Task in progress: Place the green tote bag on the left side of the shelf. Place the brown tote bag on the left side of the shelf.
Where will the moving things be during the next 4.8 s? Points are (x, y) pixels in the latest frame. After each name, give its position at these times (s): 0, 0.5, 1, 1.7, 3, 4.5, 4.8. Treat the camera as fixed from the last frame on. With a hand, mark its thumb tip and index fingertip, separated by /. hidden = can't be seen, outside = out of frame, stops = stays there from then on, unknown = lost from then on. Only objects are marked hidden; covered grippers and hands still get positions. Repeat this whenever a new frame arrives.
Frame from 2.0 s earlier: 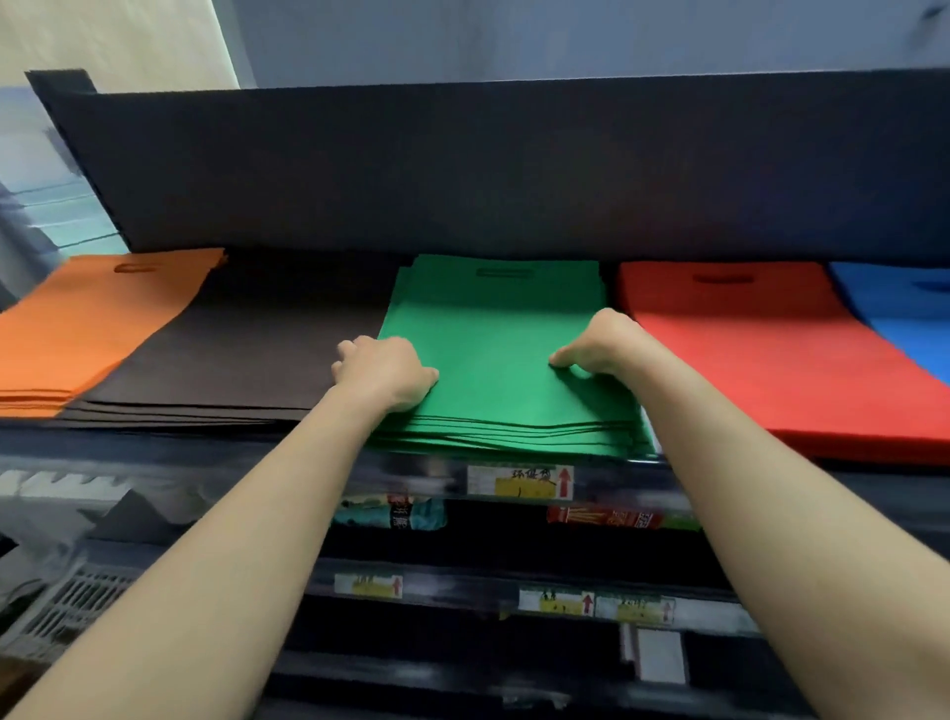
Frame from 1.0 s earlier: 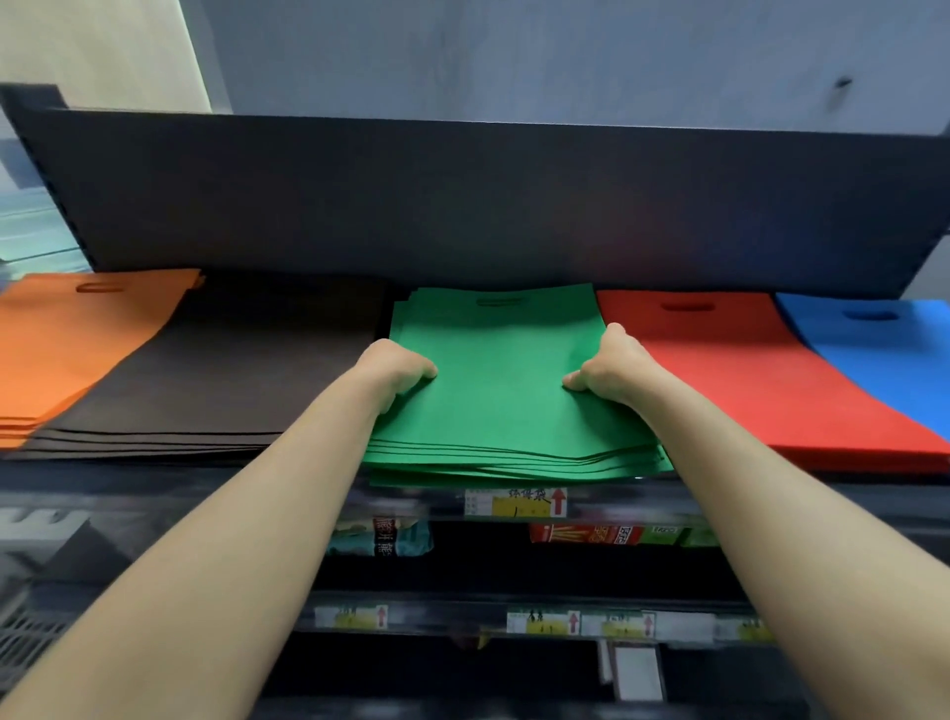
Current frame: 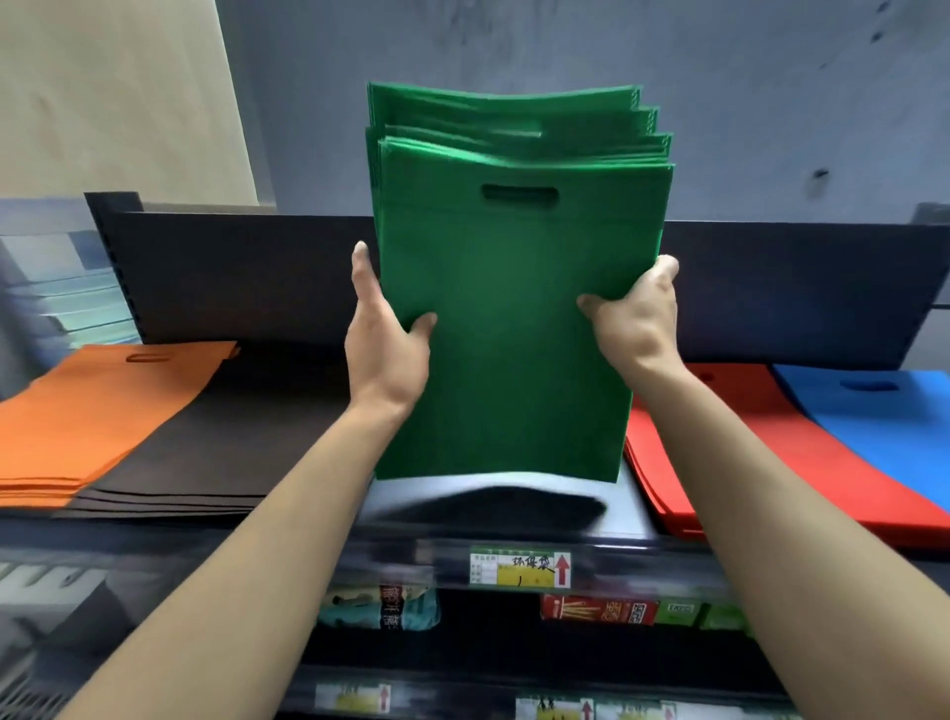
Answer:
stack of green tote bags: (512, 304) (509, 325) (508, 322) (511, 309) (518, 403) (527, 432) (527, 432)
left hand: (430, 310)/(362, 240) (426, 333)/(358, 242) (413, 339)/(416, 253) (416, 346)/(451, 319) (430, 396)/(450, 362) (315, 405)/(317, 379) (219, 439)/(208, 420)
right hand: (585, 292)/(632, 264) (576, 307)/(677, 225) (591, 329)/(656, 229) (606, 349)/(567, 307) (598, 369)/(583, 360) (377, 387)/(406, 381) (312, 423)/(356, 420)

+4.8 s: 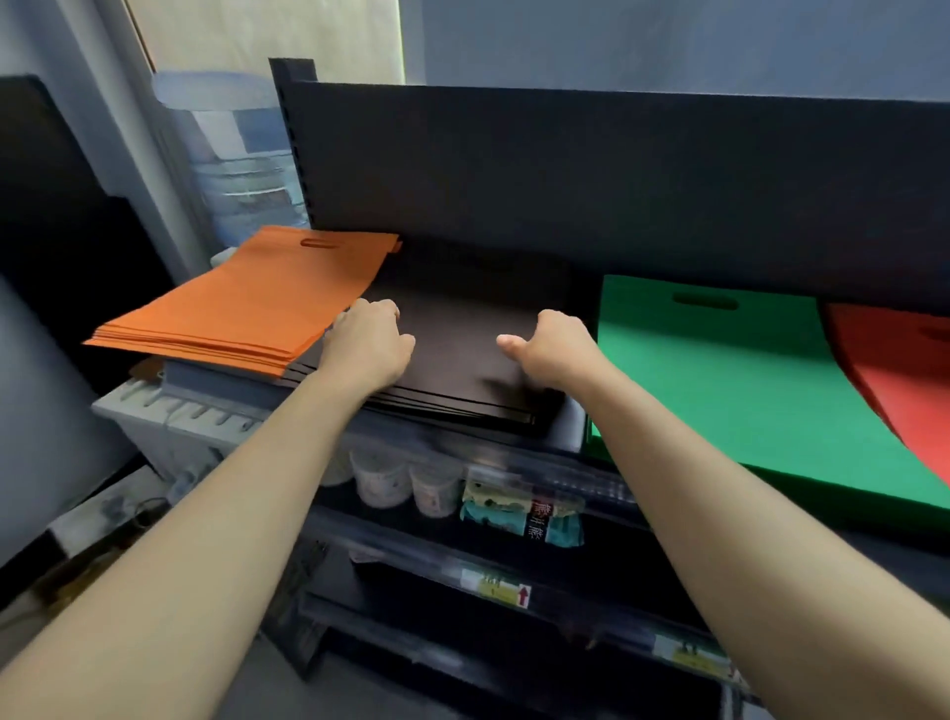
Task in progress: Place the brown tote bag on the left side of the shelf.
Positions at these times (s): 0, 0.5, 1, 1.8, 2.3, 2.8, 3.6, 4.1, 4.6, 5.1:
stack of dark brown tote bags: (453, 330) (435, 324) (412, 324) (429, 313) (448, 331) (459, 188) (463, 222) (464, 199) (471, 229) (480, 205)
left hand: (405, 336)/(391, 315) (391, 344)/(360, 344) (405, 346)/(375, 341) (403, 336)/(384, 337) (405, 328)/(395, 328) (397, 231)/(366, 192) (377, 220)/(355, 166) (369, 177)/(348, 169) (378, 233)/(327, 162) (383, 256)/(395, 170)
right hand: (497, 333)/(534, 335) (483, 364)/(539, 355) (493, 359)/(514, 380) (527, 328)/(543, 337) (536, 347)/(569, 346) (540, 216)/(609, 182) (534, 230)/(617, 183) (538, 209)/(607, 183) (548, 257)/(634, 160) (557, 274)/(635, 161)

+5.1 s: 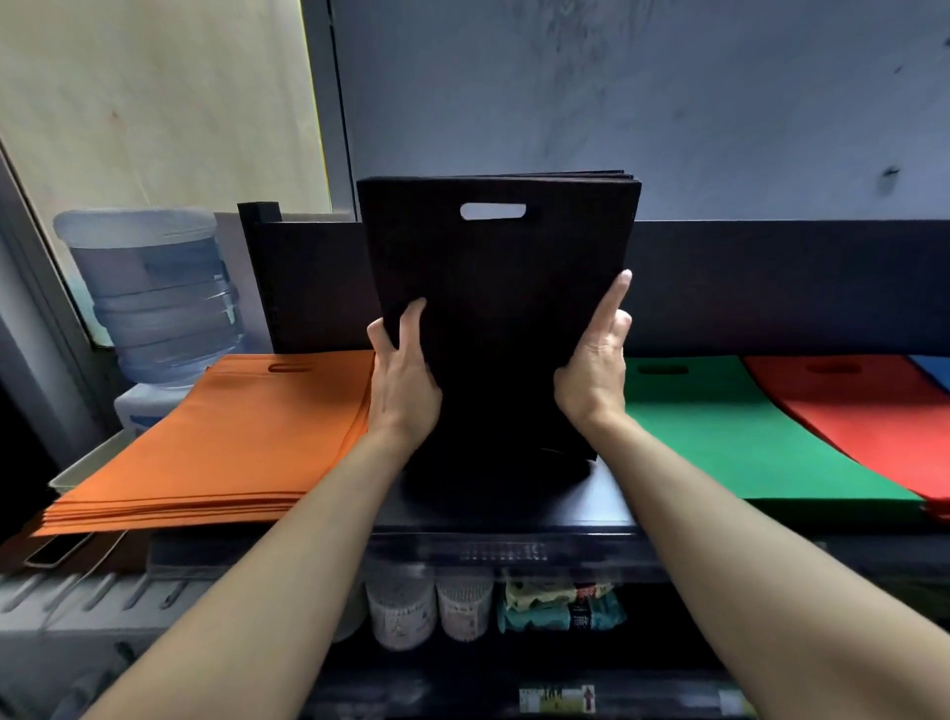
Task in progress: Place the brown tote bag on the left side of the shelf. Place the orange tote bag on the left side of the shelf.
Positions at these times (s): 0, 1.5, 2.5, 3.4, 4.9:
stack of dark brown tote bags: (497, 319) (497, 430) (506, 430) stops
stack of orange tote bags: (237, 436) (237, 436) (237, 436) (246, 434) (233, 268)
left hand: (414, 376)/(422, 299) (419, 442)/(430, 440) (293, 407)/(296, 377) (202, 434)/(165, 437) (177, 287)/(147, 252)
right hand: (575, 369)/(631, 278) (583, 431)/(580, 428) (339, 387)/(369, 384) (306, 422)/(380, 400) (321, 256)/(377, 209)

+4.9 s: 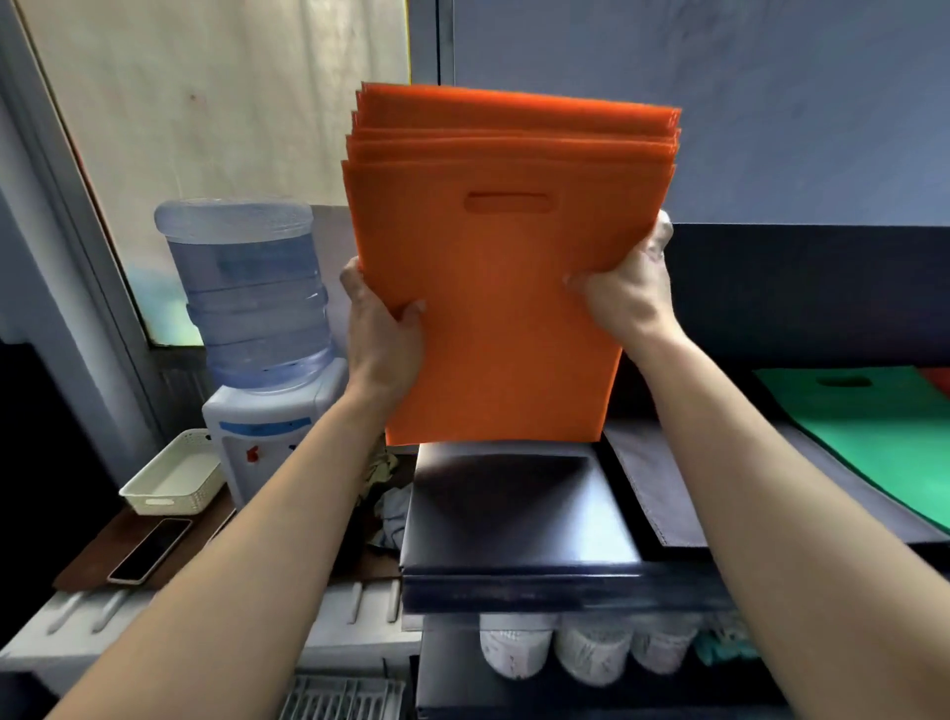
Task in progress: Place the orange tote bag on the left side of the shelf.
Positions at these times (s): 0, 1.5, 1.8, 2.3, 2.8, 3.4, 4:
stack of orange tote bags: (505, 279) (511, 334) (508, 339) (510, 304) (502, 469) (491, 460) (492, 458)
left hand: (411, 298)/(378, 258) (407, 357)/(362, 279) (405, 345)/(378, 285) (401, 297)/(342, 212) (404, 429)/(401, 412) (405, 441)/(417, 441) (420, 433)/(417, 424)
right hand: (575, 265)/(637, 213) (593, 333)/(630, 280) (588, 342)/(633, 278) (604, 276)/(660, 187) (569, 429)/(581, 418) (561, 438)/(567, 417) (579, 429)/(572, 430)

